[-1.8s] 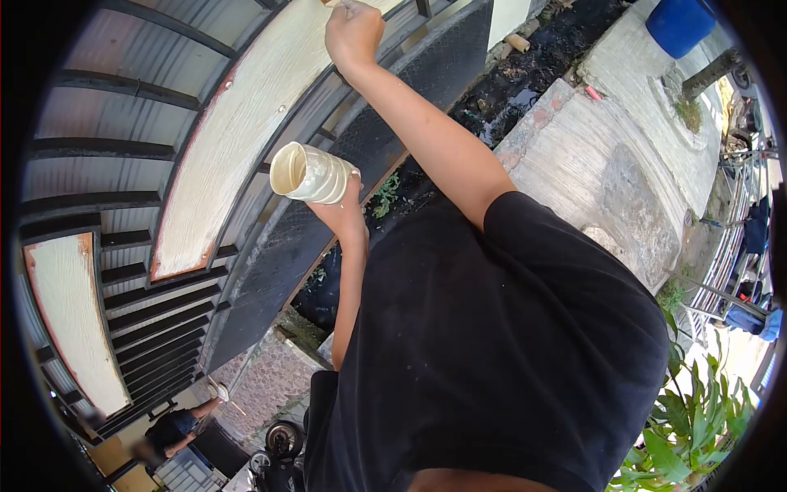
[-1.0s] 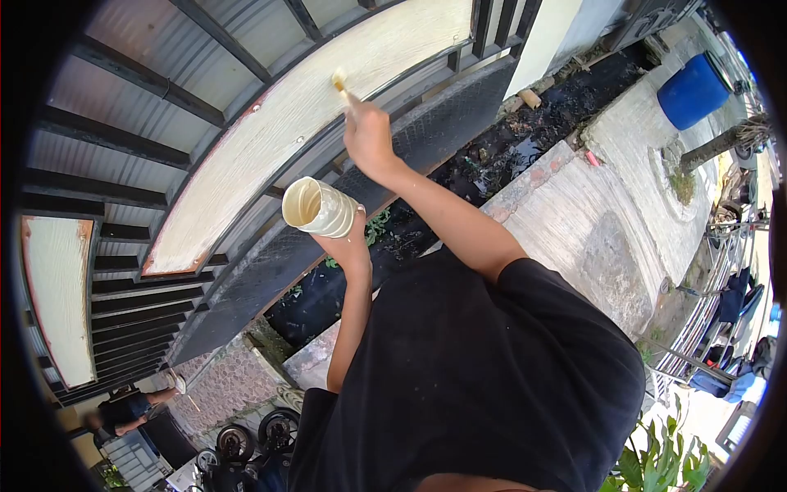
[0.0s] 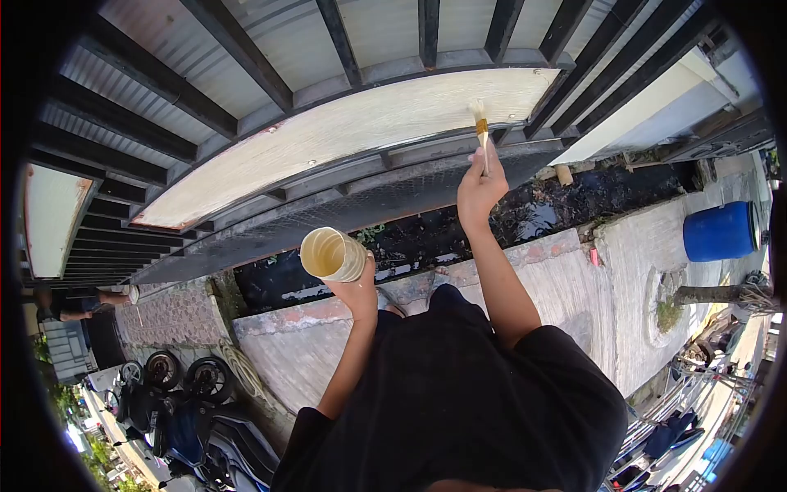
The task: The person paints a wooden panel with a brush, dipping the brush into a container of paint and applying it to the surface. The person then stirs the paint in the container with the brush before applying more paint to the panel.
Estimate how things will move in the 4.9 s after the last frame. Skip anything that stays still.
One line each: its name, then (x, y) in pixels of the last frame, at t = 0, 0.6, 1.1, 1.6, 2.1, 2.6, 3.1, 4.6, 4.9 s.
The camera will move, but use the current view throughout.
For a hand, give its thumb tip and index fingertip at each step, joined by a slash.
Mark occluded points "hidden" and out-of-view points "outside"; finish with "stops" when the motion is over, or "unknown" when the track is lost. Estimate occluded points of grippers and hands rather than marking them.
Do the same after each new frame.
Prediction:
ribbed plastic paint cup: (332, 256) (316, 271) (284, 269) (297, 253) (310, 249) (311, 245) (295, 252) (309, 284) (308, 288)
wooden paintbrush with red tip: (483, 137) (497, 139) (462, 137) (427, 138) (384, 139) (352, 164) (316, 198) (277, 312) (278, 314)
left hand: (369, 254)/(325, 249) (351, 275)/(305, 264) (313, 285)/(279, 266) (326, 271)/(293, 253) (343, 268)/(307, 244) (344, 263)/(310, 242) (325, 268)/(292, 249) (327, 289)/(284, 256) (329, 293)/(285, 260)
right hand: (469, 151)/(474, 136) (491, 150)/(498, 140) (458, 143)/(464, 135) (418, 145)/(429, 134) (379, 156)/(388, 138) (359, 180)/(361, 162) (316, 206)/(319, 190) (297, 324)/(288, 312) (304, 325)/(295, 314)

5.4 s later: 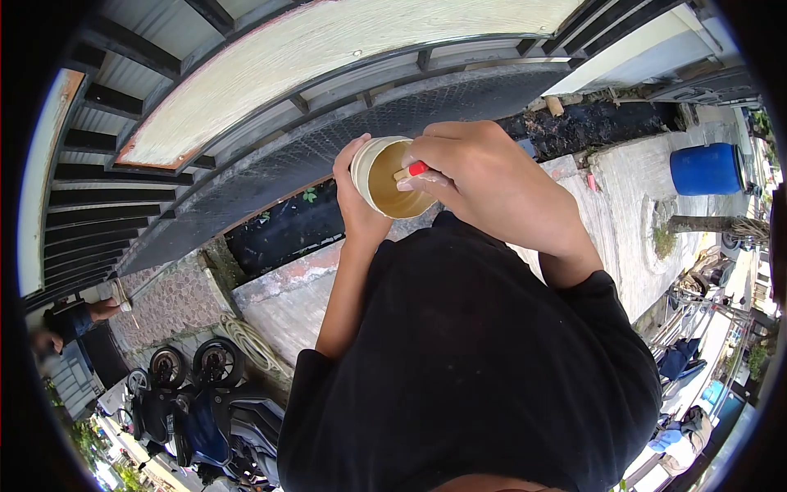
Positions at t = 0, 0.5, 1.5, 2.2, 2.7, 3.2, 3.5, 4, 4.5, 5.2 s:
ribbed plastic paint cup: (389, 177) (395, 181) (395, 179) (397, 173) (409, 155) (412, 154) (412, 152) (411, 152) (373, 159) (336, 171)
wooden paintbrush with red tip: (406, 173) (404, 180) (408, 185) (413, 165) (459, 129) (430, 141) (430, 141) (448, 133) (434, 138) (431, 16)
left hand: (413, 178)/(359, 142) (420, 184)/(369, 140) (424, 184)/(370, 136) (423, 178)/(370, 133) (424, 183)/(373, 139) (422, 188)/(379, 144) (422, 186)/(379, 143) (419, 187)/(377, 145) (389, 194)/(347, 156) (375, 194)/(328, 166)
right hand: (426, 181)/(423, 168) (424, 183)/(419, 170) (430, 189)/(421, 175) (428, 176)/(431, 169) (485, 100)/(480, 109) (447, 162)/(435, 138) (450, 159)/(437, 138) (479, 115)/(473, 115) (469, 130)/(456, 140) (441, 26)/(440, 11)

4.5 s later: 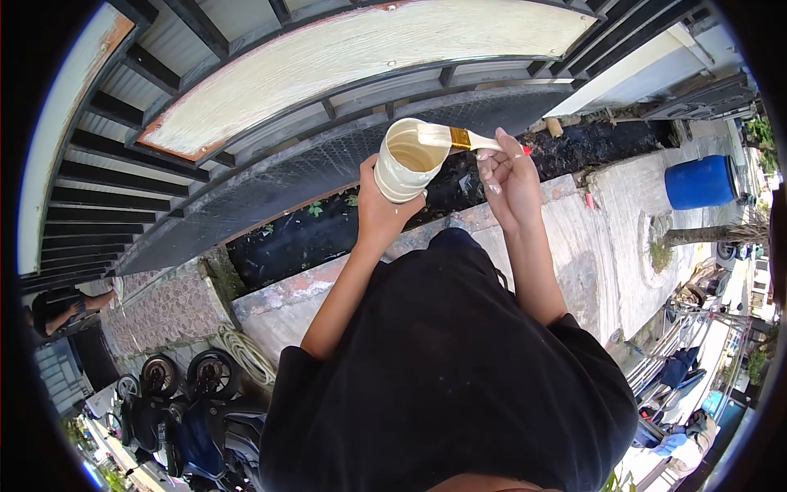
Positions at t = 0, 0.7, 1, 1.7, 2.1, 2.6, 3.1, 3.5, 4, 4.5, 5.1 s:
ribbed plastic paint cup: (409, 160) (374, 169) (363, 168) (363, 164) (360, 166) (355, 169) (340, 176) (337, 180) (336, 180) (340, 178) (343, 176)
wooden paintbrush with red tip: (472, 140) (470, 34) (469, 47) (426, 32) (449, 43) (457, 42) (357, 45) (445, 37) (418, 46) (414, 41) (424, 36)
left hand: (424, 193)/(384, 155) (411, 192)/(365, 164) (401, 191)/(354, 161) (397, 186)/(364, 159) (394, 186)/(360, 161) (389, 188)/(354, 162) (378, 193)/(344, 170) (374, 196)/(340, 175) (374, 197)/(340, 175) (376, 195)/(342, 173) (383, 195)/(336, 169)
right hand: (503, 134)/(492, 143) (481, 43)/(477, 30) (468, 35)/(467, 23) (433, 38)/(433, 27) (449, 34)/(449, 23) (457, 33)/(458, 23) (361, 53)/(360, 43) (447, 42)/(448, 29) (421, 55)/(422, 40) (413, 53)/(411, 39) (419, 43)/(418, 26)

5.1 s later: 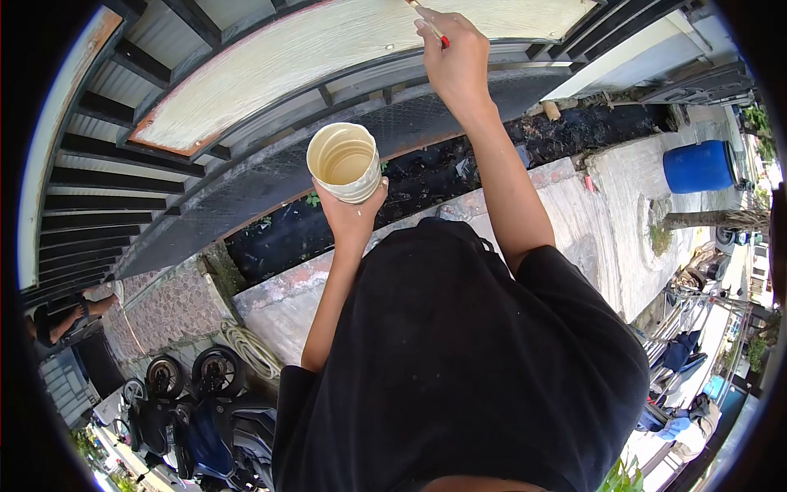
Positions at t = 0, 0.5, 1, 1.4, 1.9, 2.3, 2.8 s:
wooden paintbrush with red tip: (425, 17) (427, 15) (437, 14) (409, 24) (394, 21) (390, 18) (405, 24)
right hand: (421, 25)/(419, 7) (422, 22)/(420, 8) (432, 21)/(432, 7) (409, 32)/(408, 19) (390, 38)/(393, 19) (386, 35)/(390, 17) (402, 32)/(409, 17)

